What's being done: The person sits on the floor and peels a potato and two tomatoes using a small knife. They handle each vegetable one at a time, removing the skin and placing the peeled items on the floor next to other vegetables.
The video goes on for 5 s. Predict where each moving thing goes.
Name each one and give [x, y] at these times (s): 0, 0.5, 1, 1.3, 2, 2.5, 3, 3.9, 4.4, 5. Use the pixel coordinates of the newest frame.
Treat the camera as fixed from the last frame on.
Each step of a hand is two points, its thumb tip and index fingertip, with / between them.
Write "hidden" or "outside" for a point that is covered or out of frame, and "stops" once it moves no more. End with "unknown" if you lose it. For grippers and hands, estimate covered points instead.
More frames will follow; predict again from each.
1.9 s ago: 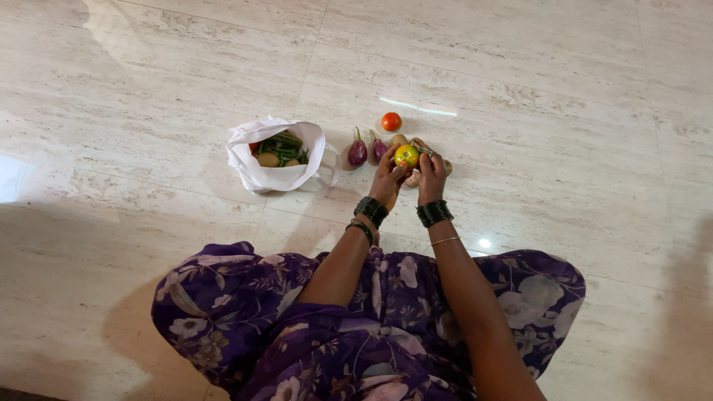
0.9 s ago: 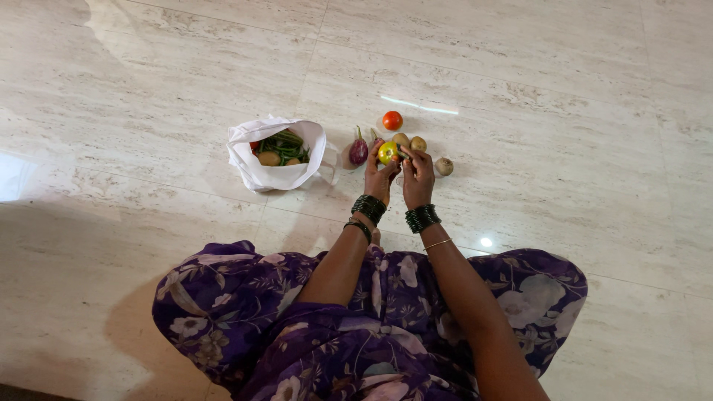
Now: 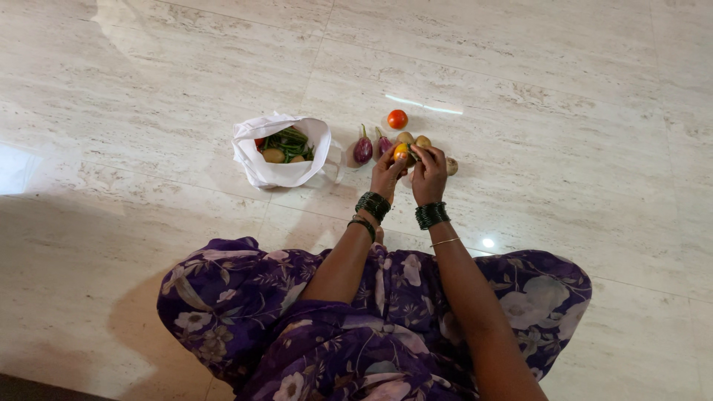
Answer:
small dark green cloth: [414, 154] [413, 153] [397, 160] [407, 157] [404, 150] [414, 149] [410, 147] [413, 149] [424, 152] [422, 150]
left hand: [403, 156]/[401, 142] [395, 153]/[399, 147] [382, 152]/[396, 153] [383, 152]/[398, 151] [384, 147]/[390, 140] [389, 147]/[396, 140] [397, 152]/[389, 134] [401, 157]/[390, 141] [409, 163]/[395, 137] [399, 150]/[400, 153]
right hand: [419, 161]/[413, 146] [419, 159]/[413, 147] [407, 169]/[396, 155] [413, 164]/[407, 149] [413, 163]/[406, 146] [420, 155]/[416, 139] [416, 157]/[411, 140] [418, 160]/[416, 144] stops

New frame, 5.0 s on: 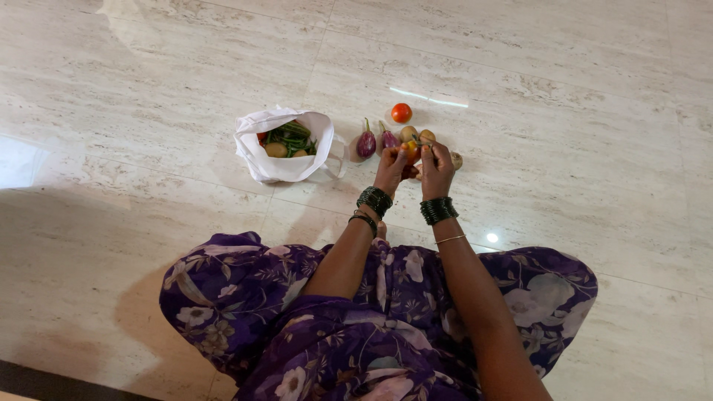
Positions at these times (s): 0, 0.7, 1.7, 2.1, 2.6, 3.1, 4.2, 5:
yellow-orange tomato: [410, 151] [397, 147] [398, 154] [394, 150] [405, 160] [391, 150] [397, 155] [390, 153]
small dark green cloth: [427, 146] [400, 148] [400, 152] [405, 152] [410, 149] [404, 157] [414, 151] [402, 156]
left hand: [403, 146]/[405, 149] [379, 141]/[406, 143] [381, 141]/[404, 148] [374, 138]/[402, 146] [392, 141]/[407, 166] [372, 137]/[401, 147] [380, 137]/[400, 147] [367, 140]/[392, 138]
right hand: [424, 148]/[425, 141] [403, 163]/[396, 152] [408, 163]/[400, 148] [411, 165]/[403, 159] [416, 157]/[409, 145] [410, 166]/[403, 163] [414, 155]/[410, 143] [404, 165]/[399, 149]

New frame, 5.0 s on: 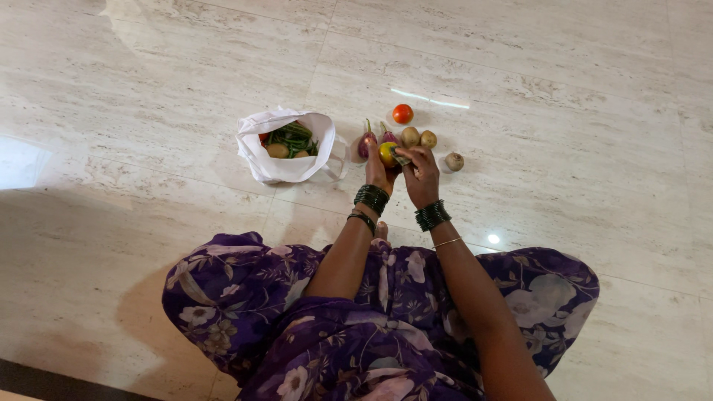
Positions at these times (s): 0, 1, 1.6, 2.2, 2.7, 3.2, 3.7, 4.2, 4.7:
yellow-orange tomato: [390, 154] [393, 155] [390, 153] [394, 152] [411, 157] [391, 149] [399, 161] [404, 157] [386, 151]
small dark green cloth: [401, 157] [393, 156] [397, 158] [392, 158] [426, 146] [393, 155] [399, 152] [407, 156] [389, 158]
left hand: [367, 141]/[391, 139] [376, 142]/[399, 143] [372, 139]/[394, 142] [380, 140]/[396, 142] [407, 147]/[410, 153] [378, 147]/[393, 145] [386, 146]/[402, 146] [386, 144]/[405, 141] [369, 143]/[392, 139]
right hand: [403, 166]/[398, 150] [402, 165]/[395, 147] [405, 165]/[398, 149] [403, 168]/[393, 151] [428, 155]/[423, 143] [399, 167]/[393, 147] [404, 160]/[401, 144] [403, 157]/[403, 144] [388, 166]/[384, 148]

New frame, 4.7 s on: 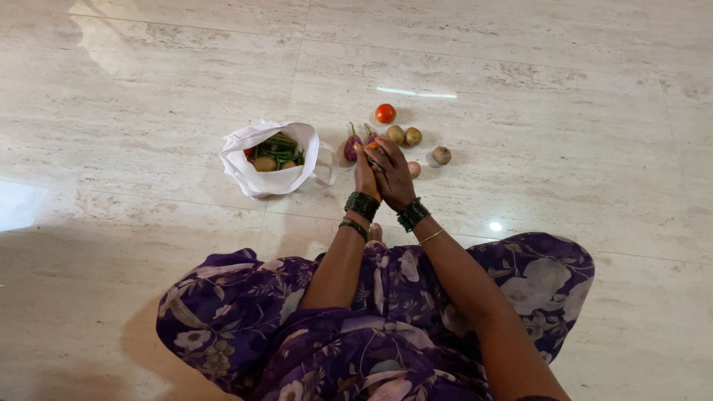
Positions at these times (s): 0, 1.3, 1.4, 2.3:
yellow-orange tomato: [374, 151] [392, 156] [389, 152] [390, 159]
small dark green cloth: [375, 159] [400, 141] [401, 144] [411, 156]
left hand: [356, 145]/[379, 139] [374, 146]/[392, 148] [369, 144]/[387, 141] [374, 149]/[387, 152]
right hand: [374, 167]/[369, 150] [402, 148]/[396, 137] [401, 151]/[398, 137] [417, 158]/[410, 133]

